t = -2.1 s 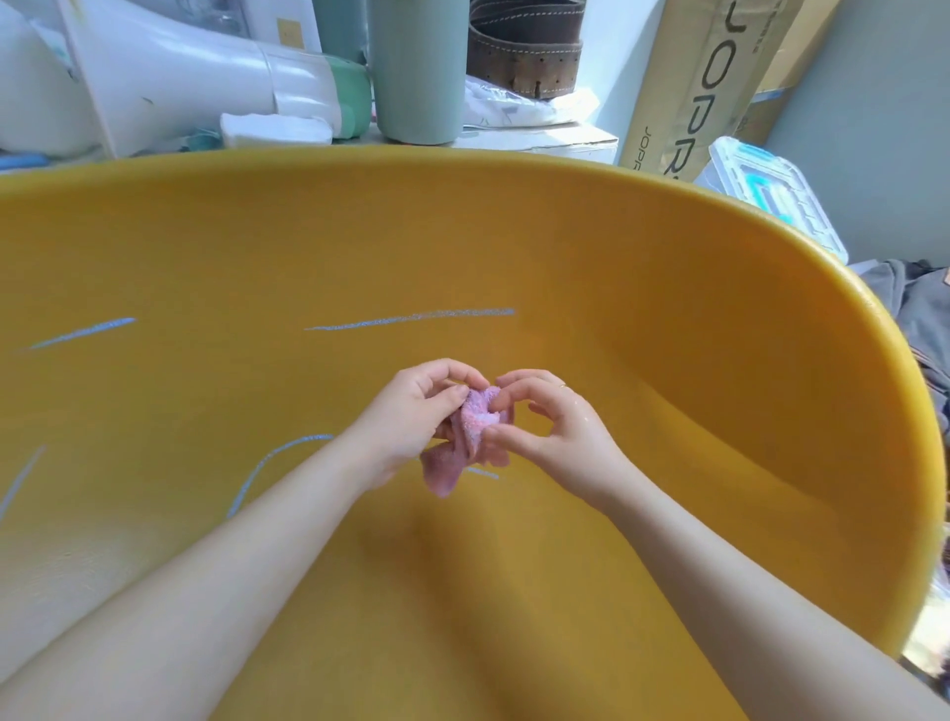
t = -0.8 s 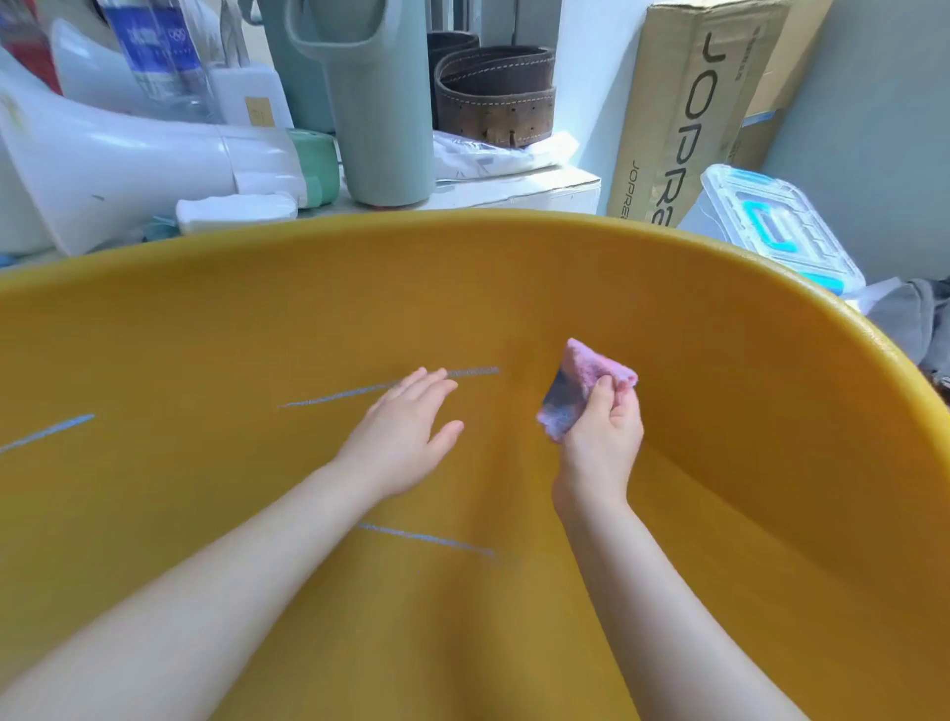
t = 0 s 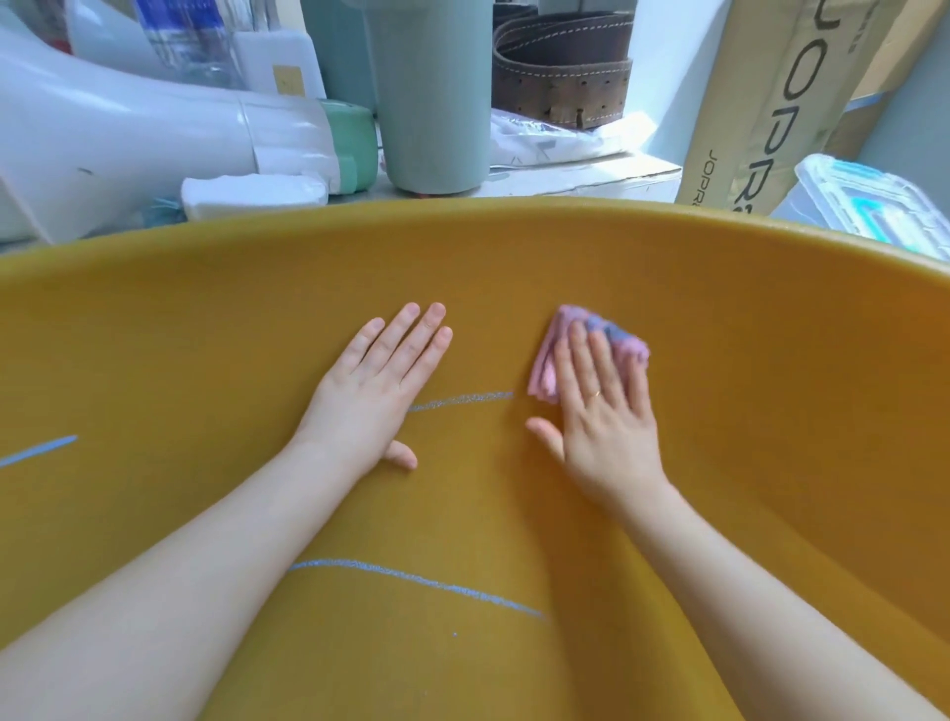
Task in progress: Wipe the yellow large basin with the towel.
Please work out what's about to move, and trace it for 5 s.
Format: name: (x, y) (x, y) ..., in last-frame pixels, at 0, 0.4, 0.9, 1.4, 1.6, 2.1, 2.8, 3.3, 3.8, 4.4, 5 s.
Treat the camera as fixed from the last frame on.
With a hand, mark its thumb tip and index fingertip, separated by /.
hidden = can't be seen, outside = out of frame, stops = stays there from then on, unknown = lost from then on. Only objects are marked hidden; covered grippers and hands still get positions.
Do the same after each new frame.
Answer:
pink towel: (585, 357) (557, 355) (545, 337) (502, 415) (500, 447) (508, 291) (494, 265) (495, 473) (481, 276) (527, 642) (552, 471)
left hand: (402, 490)/(425, 328) (404, 481)/(406, 313) (404, 477)/(391, 331) (402, 492)/(389, 343) (414, 466)/(398, 328) (407, 489)/(388, 342) (413, 487)/(390, 337) (410, 485)/(376, 348) (403, 477)/(376, 343) (456, 590)/(441, 469) (443, 690)/(391, 518)
right hand: (528, 410)/(564, 333) (503, 420)/(529, 337) (497, 389)/(518, 314) (456, 484)/(470, 398) (463, 503)/(468, 429) (452, 359)/(478, 273) (439, 327)/(463, 245) (450, 532)/(466, 460) (428, 333)/(452, 257) outside/(480, 592) (505, 508)/(514, 442)

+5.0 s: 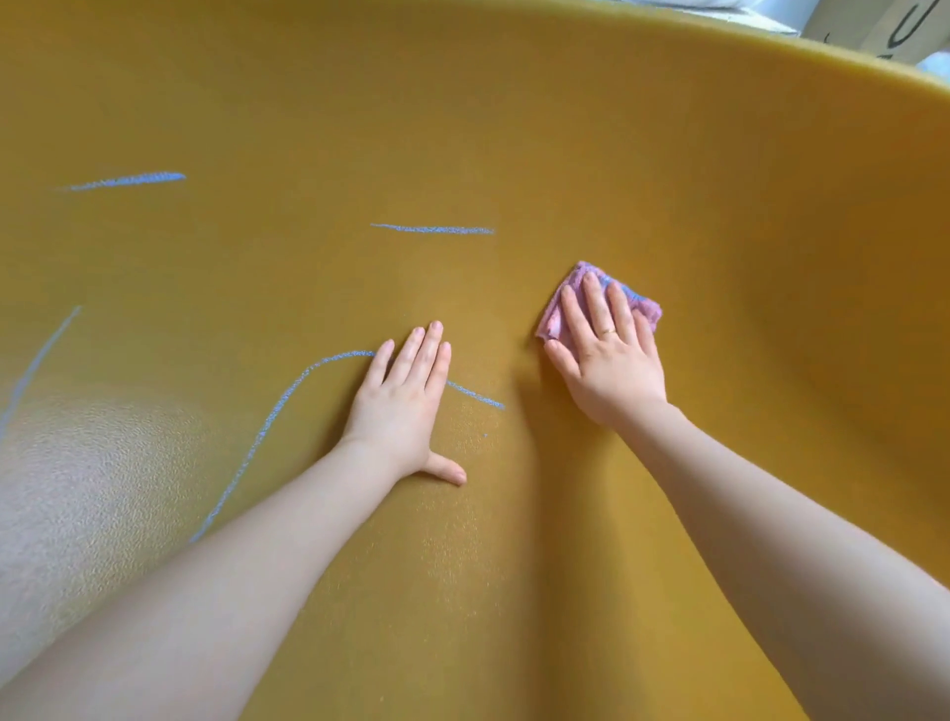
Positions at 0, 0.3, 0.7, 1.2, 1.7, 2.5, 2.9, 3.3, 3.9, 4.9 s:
pink towel: (597, 314) (531, 398) (489, 455) (526, 325) (475, 428) (455, 373) (479, 233) (477, 194) (437, 73) (406, 86)
left hand: (470, 470)/(444, 328) (452, 468)/(443, 330) (432, 463)/(421, 321) (431, 465)/(422, 321) (394, 430)/(404, 303) (386, 395)/(374, 268) (326, 295)/(313, 115) (325, 309)/(307, 108) (329, 293)/(306, 111) (329, 297)/(314, 121)
right hand: (547, 339)/(565, 285) (483, 437)/(486, 374) (442, 487)/(458, 450) (476, 361)/(492, 305) (435, 460)/(445, 423) (418, 409)/(423, 365) (431, 262)/(449, 219) (417, 240)/(439, 175) (377, 135)/(396, 45) (353, 135)/(357, 60)

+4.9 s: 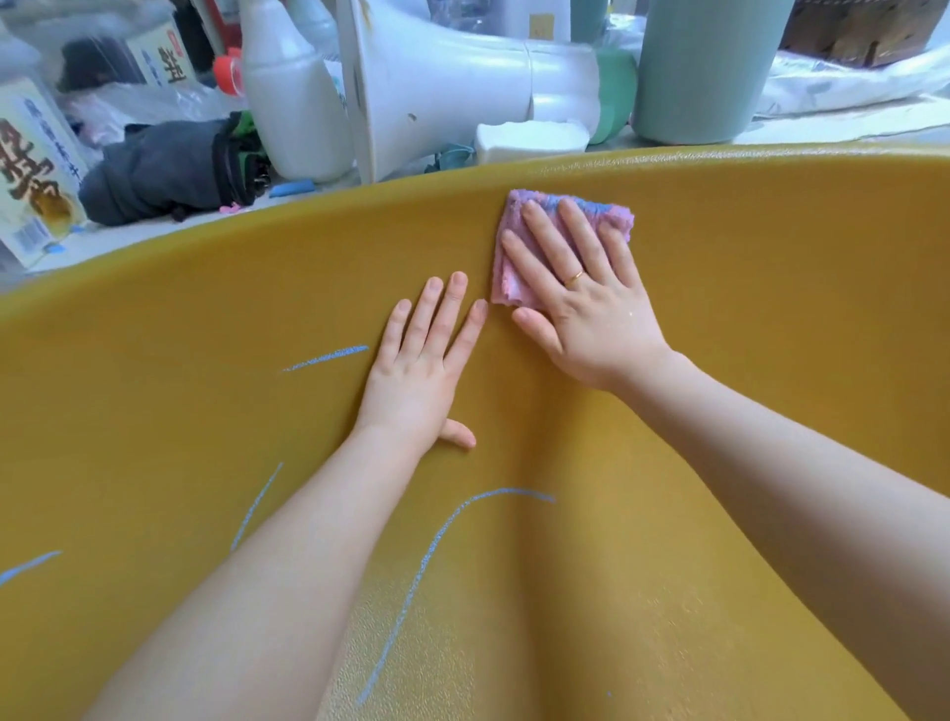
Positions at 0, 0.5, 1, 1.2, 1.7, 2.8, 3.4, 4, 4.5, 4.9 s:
pink towel: (561, 250) (542, 532) (548, 357) (532, 412) (515, 631) (539, 613) (467, 570) (426, 401) (434, 501) (379, 281)
left hand: (478, 437)/(477, 291) (481, 434)/(476, 288) (463, 590)/(435, 434) (463, 589)/(437, 432) (462, 597)/(434, 455) (443, 690)/(374, 528) (438, 681)/(378, 522) (439, 672)/(372, 519) (384, 600)/(360, 506) (260, 464)/(169, 318)
right hand: (511, 299)/(514, 232) (514, 573)/(503, 527) (506, 406)/(513, 346) (483, 480)/(492, 407) (486, 703)/(480, 581) (519, 698)/(491, 563) (440, 666)/(406, 567) (405, 459)/(387, 396) (399, 562)/(403, 494) (343, 345)/(337, 268)

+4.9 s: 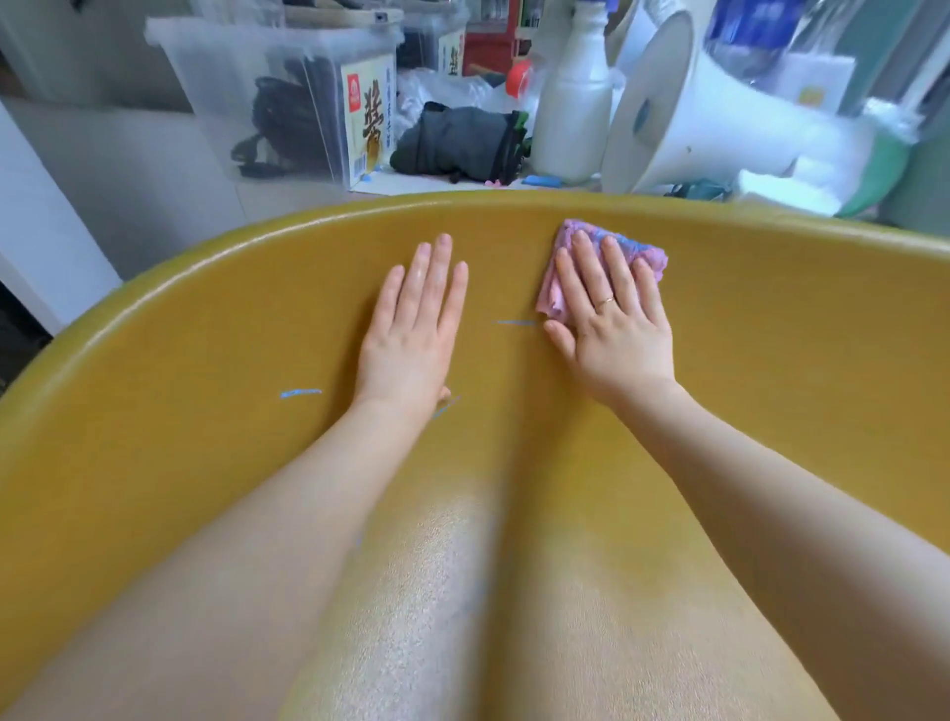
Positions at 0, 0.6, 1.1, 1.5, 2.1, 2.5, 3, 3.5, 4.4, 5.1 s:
pink towel: (600, 275) (543, 408) (568, 216) (508, 403) (500, 311) (493, 438) (430, 285) (450, 449) (390, 447) (338, 467)
left hand: (450, 387)/(453, 252) (447, 386)/(442, 252) (450, 384)/(443, 250) (448, 384)/(442, 253) (448, 390)/(439, 254) (379, 430)/(371, 275) (349, 430)/(331, 276) (345, 432)/(326, 282) (229, 381)/(270, 310) (184, 300)/(205, 223)
right hand: (549, 316)/(567, 254) (495, 444)/(512, 390) (508, 237)/(542, 169) (464, 442)/(478, 387) (454, 357)/(471, 294) (446, 473)/(462, 419) (385, 335)/(399, 266) (406, 488)/(417, 429) (347, 489)/(363, 417) (315, 514)/(299, 447)

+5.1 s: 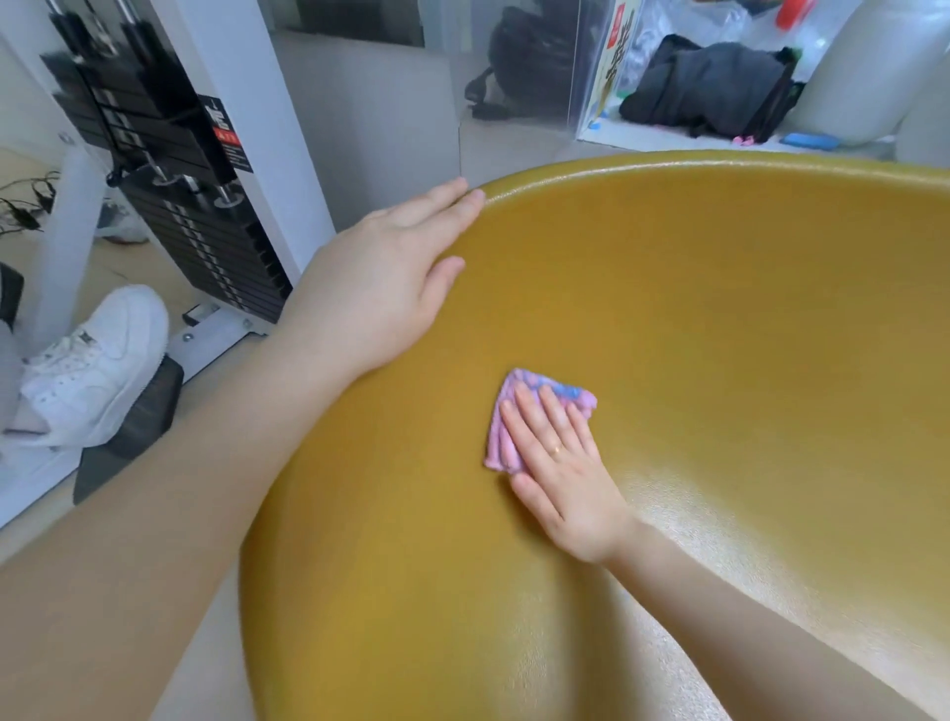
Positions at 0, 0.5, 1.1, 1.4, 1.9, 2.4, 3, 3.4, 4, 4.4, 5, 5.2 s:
pink towel: (536, 422) (485, 271) (571, 548) (582, 411) (594, 577) (603, 484) (624, 634) (660, 500) (654, 687) (718, 514) (443, 337) (393, 373)
left hand: (456, 246)/(484, 171) (462, 234)/(473, 177) (466, 324)/(473, 194) (514, 526)/(536, 373) (509, 611)/(529, 437) (508, 609)/(546, 446) (539, 607)/(571, 438) (536, 604)/(584, 440) (565, 614)/(592, 441) (566, 603)/(594, 444) (366, 369)/(421, 321) (345, 371)/(366, 303)
right hand: (511, 461)/(501, 395) (442, 320)/(456, 239) (542, 592)/(525, 518) (551, 435)/(555, 390) (568, 646)/(553, 536) (570, 522)/(570, 455) (604, 703)/(573, 588) (644, 538)/(618, 460) outside/(599, 632) (684, 543)/(684, 473) (404, 320)/(456, 268) (317, 450)/(348, 355)

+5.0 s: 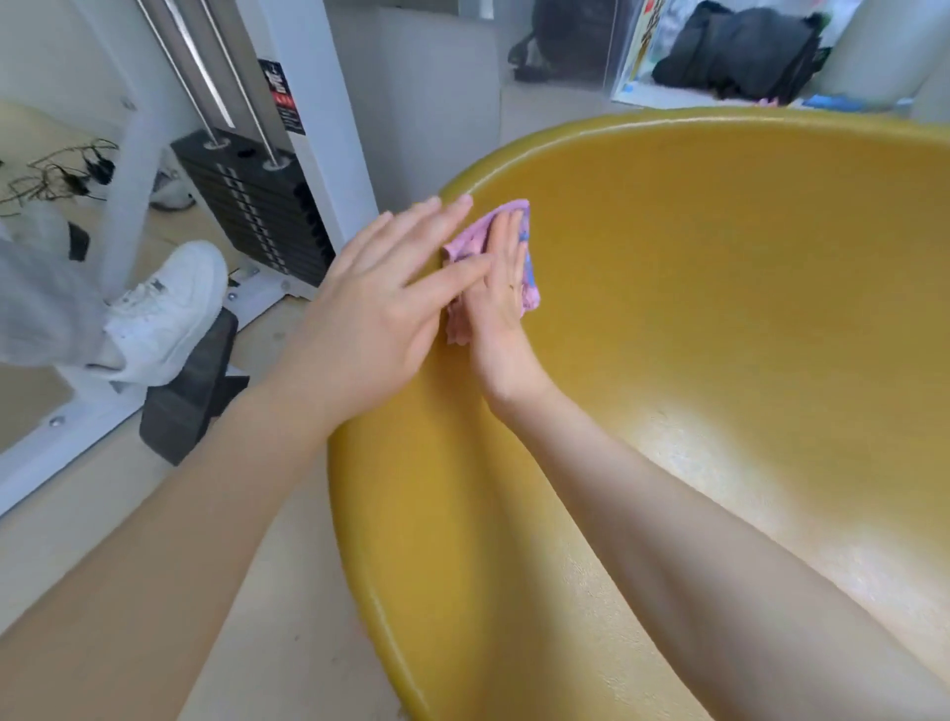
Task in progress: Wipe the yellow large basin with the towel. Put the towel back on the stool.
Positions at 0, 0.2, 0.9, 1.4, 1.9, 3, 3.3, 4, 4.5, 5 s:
pink towel: (491, 268) (452, 290) (535, 251) (554, 442) (709, 492) hidden hidden hidden hidden hidden
left hand: (435, 281)/(479, 244) (418, 282)/(432, 231) (468, 308)/(440, 247) (511, 336)/(512, 298) (673, 456)/(688, 437) unknown
right hand: (461, 248)/(503, 210) (394, 346)/(413, 278) (527, 290)/(544, 223) (574, 460)/(541, 423) (706, 467)/(678, 456) unknown

